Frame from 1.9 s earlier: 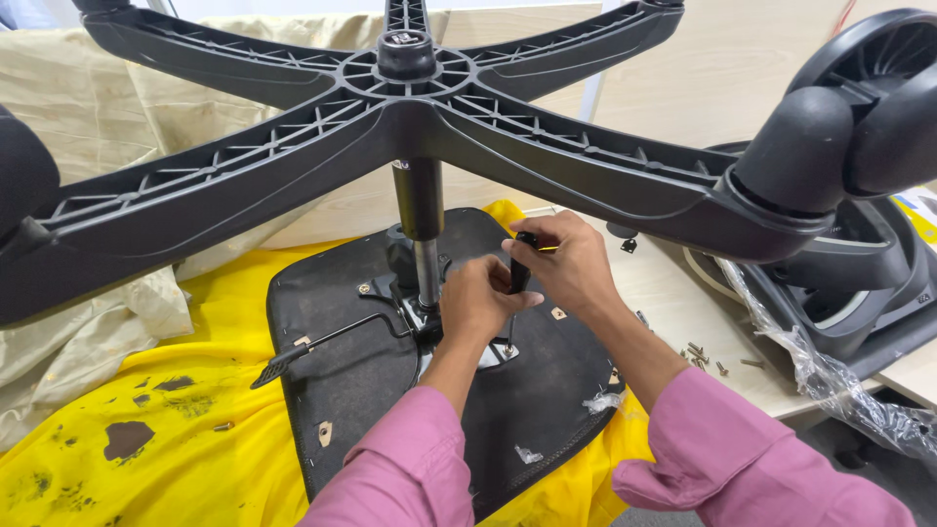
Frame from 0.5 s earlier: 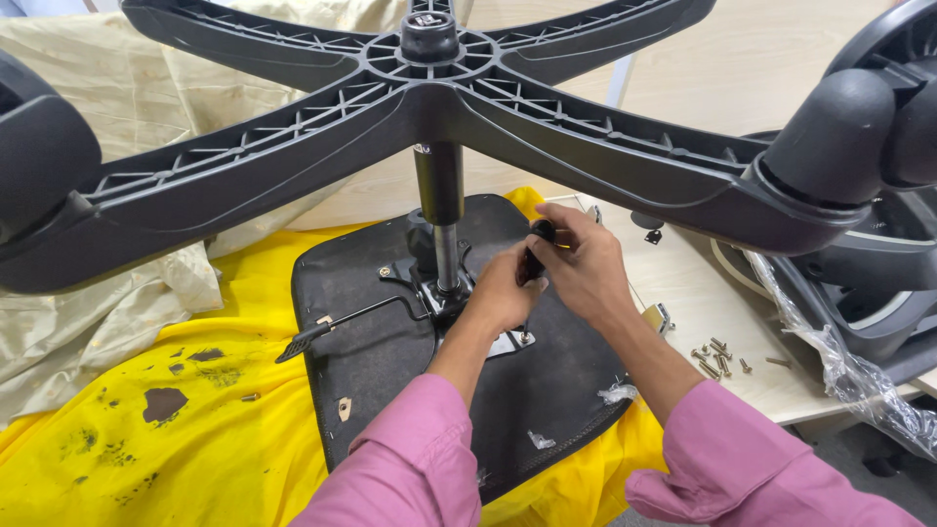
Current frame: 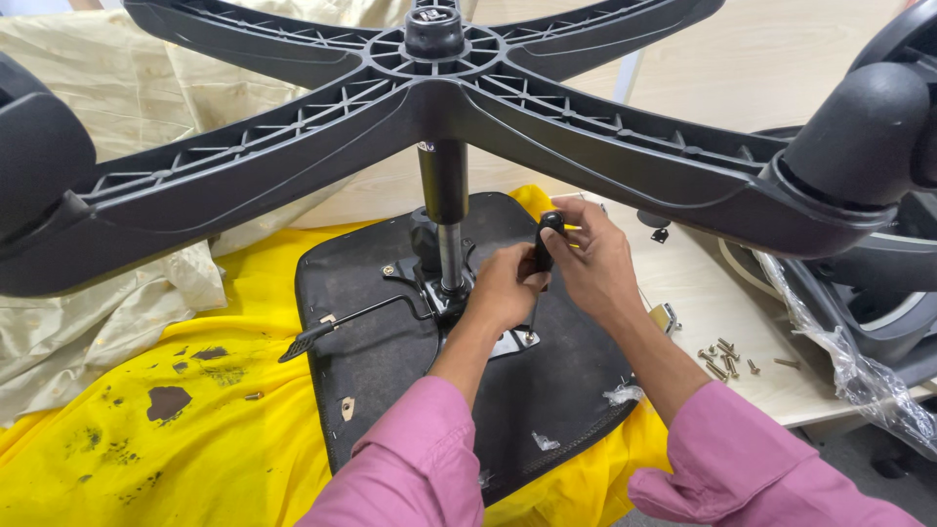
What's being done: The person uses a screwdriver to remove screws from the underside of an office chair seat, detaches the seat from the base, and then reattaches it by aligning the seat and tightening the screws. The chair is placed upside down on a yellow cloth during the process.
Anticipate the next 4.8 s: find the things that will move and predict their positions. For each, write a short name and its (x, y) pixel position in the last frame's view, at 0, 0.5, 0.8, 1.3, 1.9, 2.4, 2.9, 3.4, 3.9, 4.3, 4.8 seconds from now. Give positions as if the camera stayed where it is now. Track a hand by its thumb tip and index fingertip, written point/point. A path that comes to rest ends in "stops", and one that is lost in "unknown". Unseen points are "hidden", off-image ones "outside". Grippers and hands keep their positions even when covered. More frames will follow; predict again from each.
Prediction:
left hand: (551, 277)/(546, 256) (555, 280)/(548, 258) (552, 274)/(545, 252) (556, 286)/(541, 265) (552, 284)/(551, 249) (551, 283)/(541, 262) (545, 287)/(528, 271) (546, 302)/(525, 284) (548, 300)/(523, 287) (551, 296)/(531, 285) (558, 288)/(543, 277)
right hand: (539, 233)/(544, 204) (544, 239)/(545, 211) (534, 240)/(542, 214) (541, 241)/(552, 211) (550, 239)/(553, 208) (538, 238)/(544, 213) (536, 243)/(536, 217) (529, 249)/(534, 218) (531, 247)/(541, 220) (530, 243)/(536, 216) (540, 238)/(547, 212)

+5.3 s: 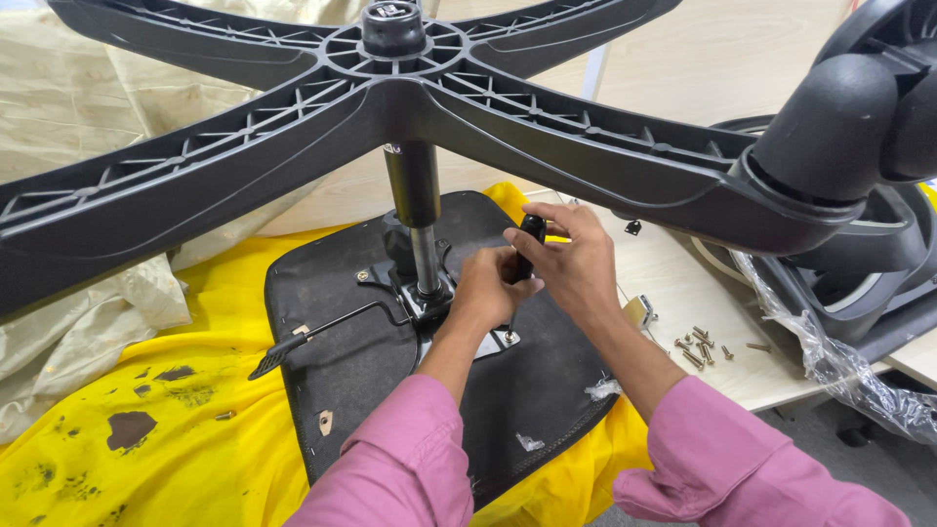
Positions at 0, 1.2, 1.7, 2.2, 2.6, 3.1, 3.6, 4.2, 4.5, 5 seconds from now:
black-handled screwdriver: (523, 263) (520, 280) (530, 280) (526, 277) (533, 272) (520, 277) (515, 278) (528, 266) (514, 273) (575, 353)
left hand: (536, 285)/(524, 270) (521, 339)/(509, 324) (517, 337)/(502, 329) (515, 335)/(507, 323) (511, 340)/(505, 329) (512, 346)/(516, 322) (532, 306)/(518, 293) (553, 273)/(541, 235) (516, 277)/(502, 278) (501, 332)/(508, 334)
right hand: (518, 234)/(528, 210) (520, 245)/(529, 215) (521, 246)/(539, 217) (529, 242)/(538, 212) (532, 243)/(545, 211) (524, 240)/(521, 212) (514, 233)/(513, 211) (516, 208)/(526, 187) (485, 251)/(523, 256) (592, 281)/(585, 309)

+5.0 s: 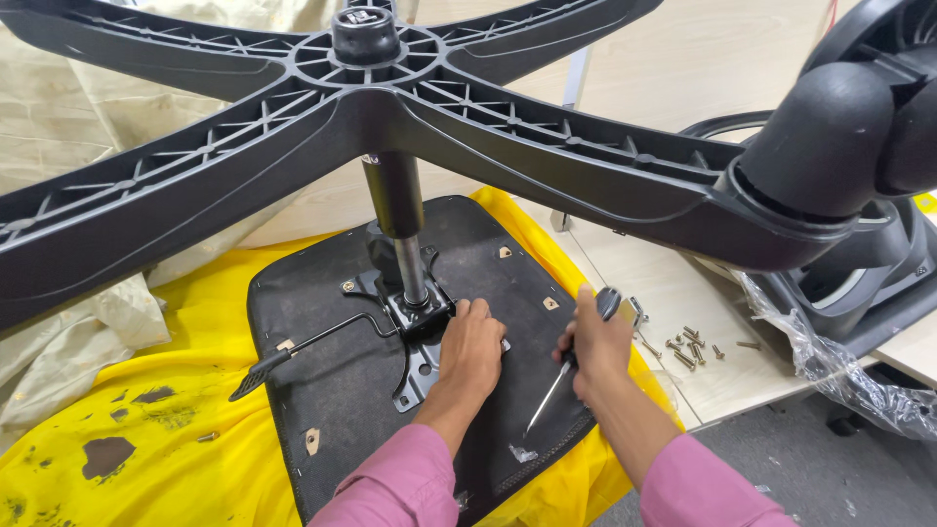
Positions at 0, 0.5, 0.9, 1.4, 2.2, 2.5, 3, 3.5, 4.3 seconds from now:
black-handled screwdriver: (568, 359) (549, 403) (549, 410) (548, 406) (552, 406) stops
left hand: (493, 338)/(500, 340) (505, 337)/(508, 337) (506, 352)/(508, 341) (496, 341)/(500, 337) (497, 338)/(501, 339) (501, 339)/(494, 339) (503, 342)/(510, 339) (492, 348)/(502, 339) (494, 360)/(499, 337)
right hand: (584, 285)/(577, 314) (535, 333)/(539, 362) (535, 339)/(541, 369) (529, 352)/(534, 363) (531, 351)/(533, 359) (531, 351)/(533, 359) (533, 352)/(539, 364) stops

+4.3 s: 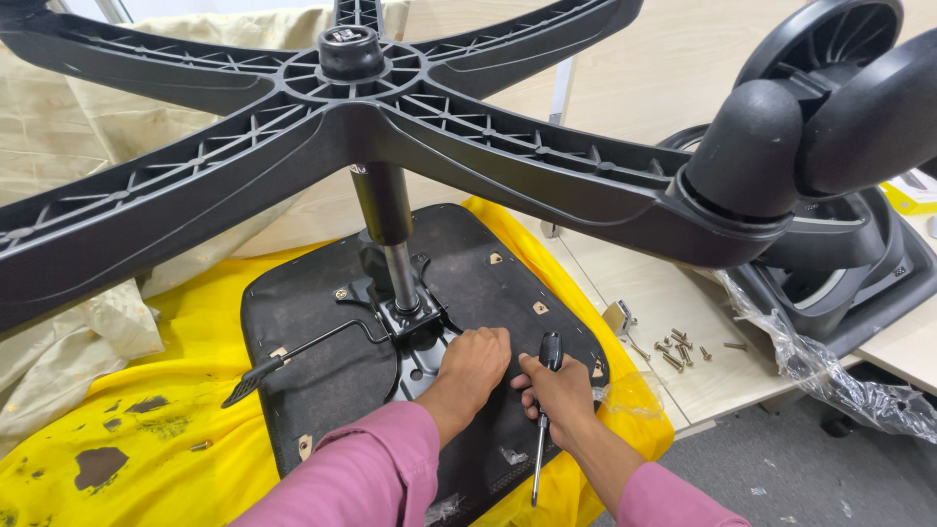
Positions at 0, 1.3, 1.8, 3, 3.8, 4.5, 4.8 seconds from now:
black-handled screwdriver: (545, 410) (545, 409) (545, 409) (543, 408) (500, 277) (499, 286) (496, 287)
left hand: (484, 365)/(489, 342) (486, 368)/(486, 350) (496, 354)/(488, 350) (484, 347)/(485, 348) (495, 350)/(486, 343) stops
right hand: (523, 355)/(527, 368) (522, 356)/(527, 367) (523, 355)/(528, 366) (521, 351)/(525, 362) (493, 247)/(512, 208) (491, 257)/(513, 220) (490, 257)/(510, 221)

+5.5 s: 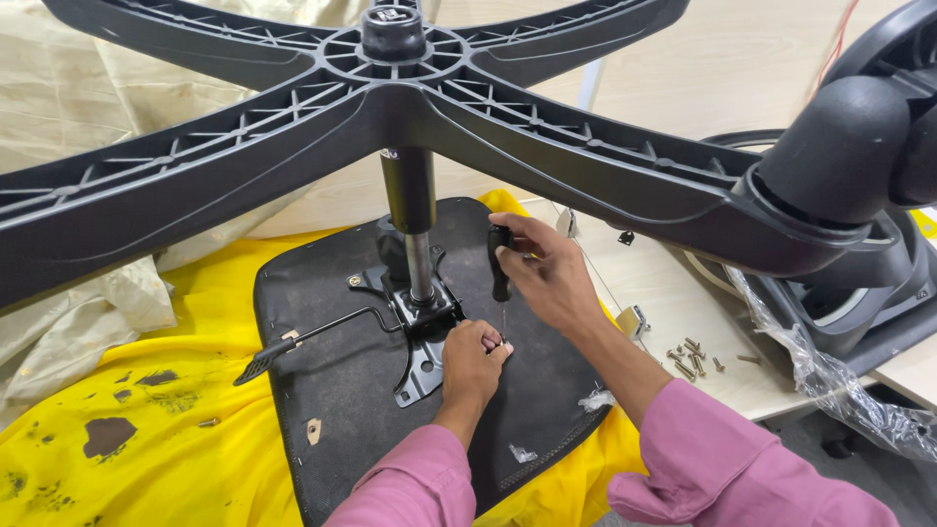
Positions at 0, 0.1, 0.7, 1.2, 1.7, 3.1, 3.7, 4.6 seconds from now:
black-handled screwdriver: (501, 284) (507, 285) (509, 288) (515, 288) (520, 289) (516, 287) stops
left hand: (508, 350)/(498, 344) (510, 352)/(500, 341) (507, 353)/(502, 342) (510, 344)/(497, 332) (512, 351)/(503, 338) (523, 309)/(518, 276) (527, 308)/(503, 295) (517, 269)/(506, 255)
right hand: (498, 255)/(496, 219) (498, 257)/(509, 221) (506, 247)/(507, 216) (507, 257)/(521, 223) (517, 252)/(528, 221) (517, 239)/(518, 215) (510, 252)/(517, 223) (502, 256)/(506, 222)

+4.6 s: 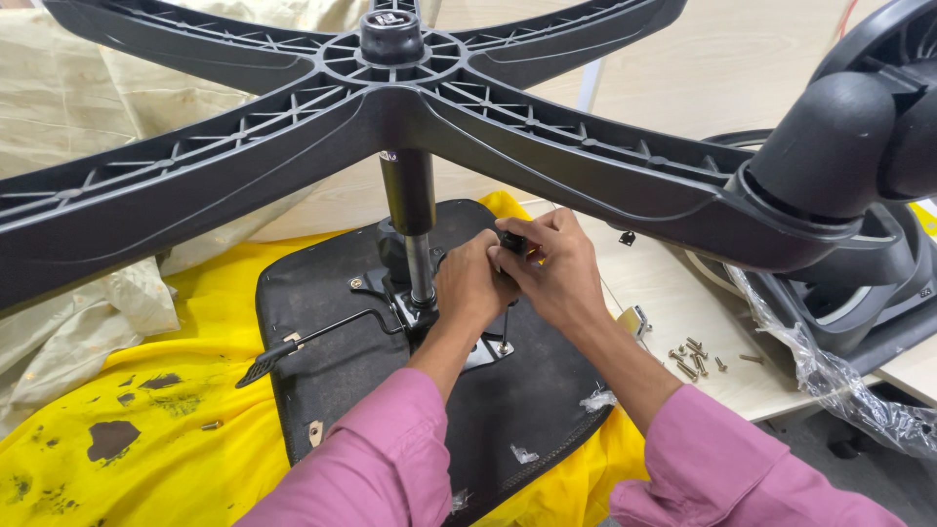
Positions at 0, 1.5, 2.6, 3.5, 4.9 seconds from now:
black-handled screwdriver: (509, 284) (508, 281) (518, 287) (559, 395) (561, 290)
left hand: (515, 269)/(504, 255) (529, 274)/(517, 257) (524, 330)/(500, 306) (501, 346)/(504, 341) (506, 347)/(499, 342)
right hand: (499, 257)/(503, 223) (501, 216)/(492, 226) (509, 254)/(530, 246) (564, 409)/(586, 425) (575, 263)/(599, 236)

